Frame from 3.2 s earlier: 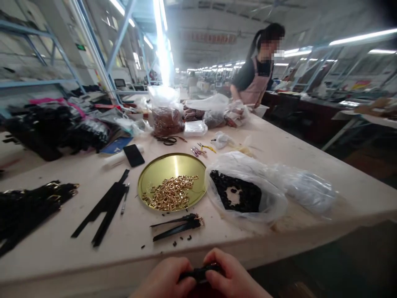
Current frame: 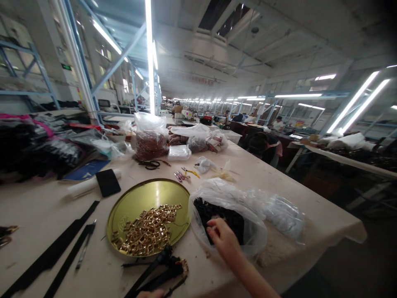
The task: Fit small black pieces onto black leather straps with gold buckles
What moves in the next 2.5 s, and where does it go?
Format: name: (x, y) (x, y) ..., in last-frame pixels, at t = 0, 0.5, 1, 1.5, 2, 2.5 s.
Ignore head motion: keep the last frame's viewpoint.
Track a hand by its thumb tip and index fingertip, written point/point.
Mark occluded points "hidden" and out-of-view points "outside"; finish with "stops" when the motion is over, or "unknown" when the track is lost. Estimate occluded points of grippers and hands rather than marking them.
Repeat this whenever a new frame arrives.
small black loop piece: hidden (208, 242) (183, 295) outside outside outside
right hand: (210, 230)/(206, 229) (208, 239)/(204, 237) (185, 291)/(183, 285) outside outside/(185, 297) outside

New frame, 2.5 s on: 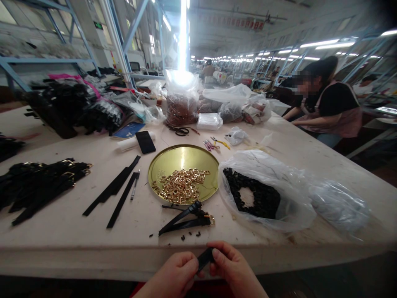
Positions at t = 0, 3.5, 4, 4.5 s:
black leather strap: (204, 259) hidden (193, 258) (199, 250)
small gold buckle: hidden (206, 240) (197, 252) (201, 248)
right hand: (214, 251)/(209, 247) (210, 239)/(204, 241) (204, 254)/(204, 254) (203, 254)/(198, 240)

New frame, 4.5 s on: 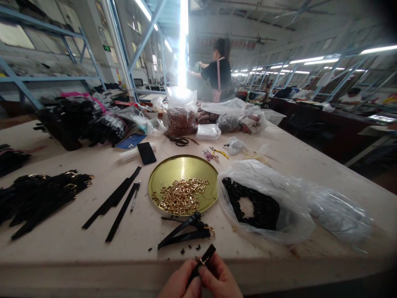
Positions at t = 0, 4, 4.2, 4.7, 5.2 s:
black leather strap: (200, 264) (199, 258) (200, 256) (202, 261) (205, 275)
small gold buckle: (202, 262) (200, 250) (197, 253) (196, 256) (205, 263)
right hand: (203, 268)/(199, 253) (209, 251)/(206, 247) (205, 254)/(202, 254) (199, 266)/(202, 263) (209, 267)/(207, 274)

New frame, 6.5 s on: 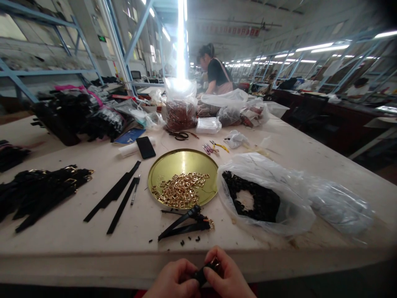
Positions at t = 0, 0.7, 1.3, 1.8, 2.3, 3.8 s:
black leather strap: (202, 275) (206, 283) (204, 290) (202, 286) (198, 276) (206, 268)
small gold buckle: (215, 263) (219, 277) hidden hidden hidden hidden
left hand: (196, 285)/(199, 278) (200, 290)/(203, 286) outside/(205, 293) (194, 293)/outside (193, 285)/(196, 289) (197, 269)/(200, 284)
right hand: (204, 270)/(209, 266) (210, 286)/(209, 283) (210, 293)/(207, 291) (208, 290)/(205, 279) unknown

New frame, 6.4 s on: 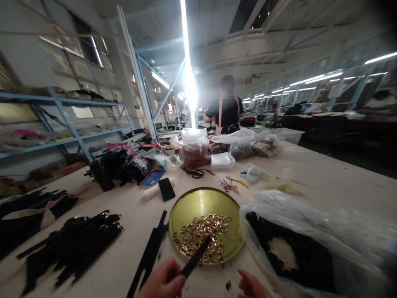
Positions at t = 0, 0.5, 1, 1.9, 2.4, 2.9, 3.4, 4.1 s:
black leather strap: (195, 259) (221, 294) outside outside outside outside outside outside
small black loop piece: hidden hidden hidden hidden (210, 281) (210, 281) (198, 282) (227, 297)

